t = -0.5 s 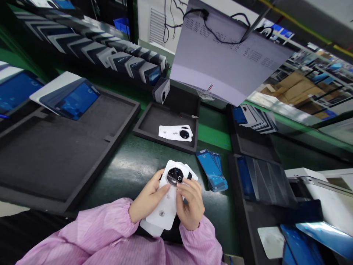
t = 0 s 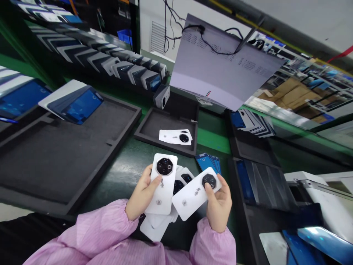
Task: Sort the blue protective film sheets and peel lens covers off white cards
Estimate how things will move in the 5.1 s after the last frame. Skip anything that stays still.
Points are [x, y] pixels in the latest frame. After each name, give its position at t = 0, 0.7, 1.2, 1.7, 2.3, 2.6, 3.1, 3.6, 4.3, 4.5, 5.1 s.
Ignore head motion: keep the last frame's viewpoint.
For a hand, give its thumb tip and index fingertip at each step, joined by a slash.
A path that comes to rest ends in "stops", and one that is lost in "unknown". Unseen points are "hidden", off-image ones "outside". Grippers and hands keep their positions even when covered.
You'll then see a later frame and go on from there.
white phone back card: [161, 185] [171, 198] [168, 201] [169, 201] [169, 201] [169, 201] [174, 213] hidden hidden hidden hidden
stack of white phone back cards: [168, 206] [168, 206] [168, 206] [168, 206] [168, 206] [168, 206] [168, 206] [170, 207] [176, 217] [179, 218] [172, 200]
left hand: [162, 175]/[161, 166] [174, 194]/[175, 191] [172, 188]/[172, 184] [172, 188]/[172, 183] [173, 188]/[173, 185] [174, 189]/[174, 185] [178, 209]/[184, 206] [159, 232]/[161, 196] [163, 239]/[167, 200] [160, 235]/[160, 192] [151, 198]/[150, 171]
right hand: [207, 184]/[217, 175] [183, 187]/[188, 183] [179, 197]/[175, 201] [178, 200]/[182, 201] [180, 200]/[180, 203] [182, 199]/[181, 202] [179, 204]/[187, 182] [177, 188]/[185, 164] [188, 203]/[183, 193] [192, 214]/[185, 195] [183, 207]/[189, 188]

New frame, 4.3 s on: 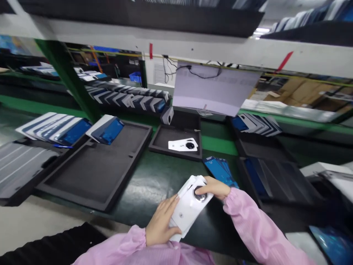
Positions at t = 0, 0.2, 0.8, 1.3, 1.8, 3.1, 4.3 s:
stack of white phone back cards: [189, 207] [192, 208] [184, 193] [184, 192] [182, 194] [189, 197] [133, 148]
left hand: [182, 235]/[181, 199] [179, 232]/[174, 193] [167, 195]/[163, 172] [166, 208]/[165, 176] [141, 197]/[151, 192] [179, 205]/[163, 176] [130, 159]/[132, 155]
right hand: [197, 196]/[194, 190] [202, 204]/[195, 191] [195, 204]/[199, 186] [196, 203]/[200, 182] [195, 206]/[196, 189] [193, 210]/[204, 178] [151, 153]/[148, 133]

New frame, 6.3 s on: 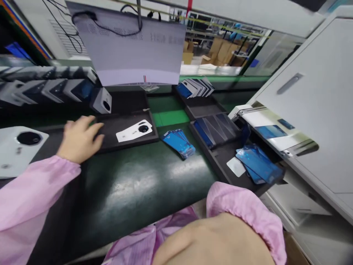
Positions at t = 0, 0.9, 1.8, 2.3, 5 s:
stack of blue film sheets: [179, 144] [185, 147] [166, 165] [165, 172] hidden
left hand: [105, 138]/[107, 126] [184, 155]/[185, 154] [161, 153]/[157, 150] [156, 161]/[154, 160] unknown
right hand: outside/[175, 264] [183, 153]/[189, 150] [173, 177]/[175, 169] [172, 183]/[175, 169] [201, 79]/[202, 80]

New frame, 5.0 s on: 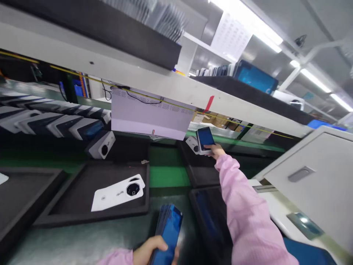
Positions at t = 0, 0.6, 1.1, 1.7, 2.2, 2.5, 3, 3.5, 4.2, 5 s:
small bunch of white cards with blue film: [205, 140] [158, 248] [161, 252] stops
blue film-backed sheet: hidden hidden [178, 227] [171, 255] hidden hidden hidden hidden hidden hidden
white card with blue film backing: hidden hidden hidden hidden [164, 244] [168, 230] [173, 230] hidden hidden hidden
white card with blue film backing: hidden hidden hidden hidden hidden hidden hidden [164, 243] [162, 221] [170, 225]
right hand: [203, 145]/[203, 145] [167, 239]/[175, 230] [187, 242]/[186, 237] [202, 249]/[196, 235] [159, 236]/[169, 214] [169, 234]/[178, 228] [181, 229]/[184, 229] outside [161, 247]/[170, 208] [174, 236]/[178, 218]

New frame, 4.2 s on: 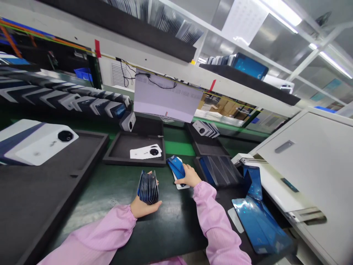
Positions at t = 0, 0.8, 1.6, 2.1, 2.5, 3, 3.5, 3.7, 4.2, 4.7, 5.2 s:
stack of blue film sheets: [148, 188] [142, 184] [151, 198] [152, 196] [154, 194] [153, 197] [152, 197] [153, 198] [152, 187] [142, 182] [144, 185]
white card with blue film backing: [178, 168] [182, 170] [152, 205] [153, 201] [155, 198] [156, 200] [164, 190] hidden hidden hidden hidden
white card with blue film backing: hidden hidden [181, 170] [181, 170] [181, 170] [181, 170] [181, 170] [181, 170] [185, 166] [151, 183] hidden
left hand: [157, 200]/[158, 181] [151, 184]/[152, 178] [150, 189]/[160, 189] [151, 187]/[162, 186] [151, 193]/[161, 193] [152, 197]/[164, 194] [161, 220]/[159, 177] [161, 214]/[158, 178] [159, 203]/[158, 184] [154, 194]/[155, 181] [155, 195]/[154, 181]
right hand: [177, 182]/[182, 164] [185, 177]/[187, 170] [170, 190]/[157, 191] [170, 187]/[158, 186] [172, 185]/[161, 177] [174, 185]/[165, 178] [158, 202]/[165, 176] [160, 199]/[163, 176] [185, 173]/[188, 168] [146, 208]/[150, 184] [177, 173]/[183, 165]

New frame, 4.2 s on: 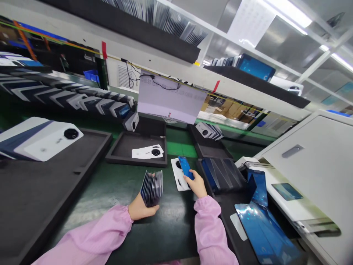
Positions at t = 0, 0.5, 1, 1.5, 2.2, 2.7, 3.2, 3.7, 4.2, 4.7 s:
stack of blue film sheets: [152, 188] [142, 183] [144, 185] [145, 185] [143, 181] [141, 178] [148, 198] [148, 199] [151, 202] [148, 196]
small bunch of white cards with blue film: [180, 175] [180, 175] [180, 175] [180, 175] [180, 174] [185, 168] [153, 202] hidden hidden hidden
white card with blue film backing: [186, 169] [150, 184] hidden hidden hidden hidden hidden hidden hidden hidden
white card with blue film backing: hidden [183, 174] [181, 174] [166, 189] hidden hidden hidden hidden hidden hidden
blue protective film sheet: hidden hidden hidden hidden hidden hidden hidden hidden [162, 197] [178, 198]
left hand: [158, 205]/[158, 185] [154, 195]/[155, 182] [155, 197]/[154, 182] [150, 188]/[158, 183] unknown
right hand: [186, 176]/[189, 170] [145, 210]/[150, 185] [178, 175]/[184, 168] [170, 181]/[167, 176] [175, 180]/[185, 171] [191, 179]/[187, 175] [166, 185]/[160, 185] [159, 188]/[161, 171] [170, 188]/[173, 182] [182, 181]/[187, 173]

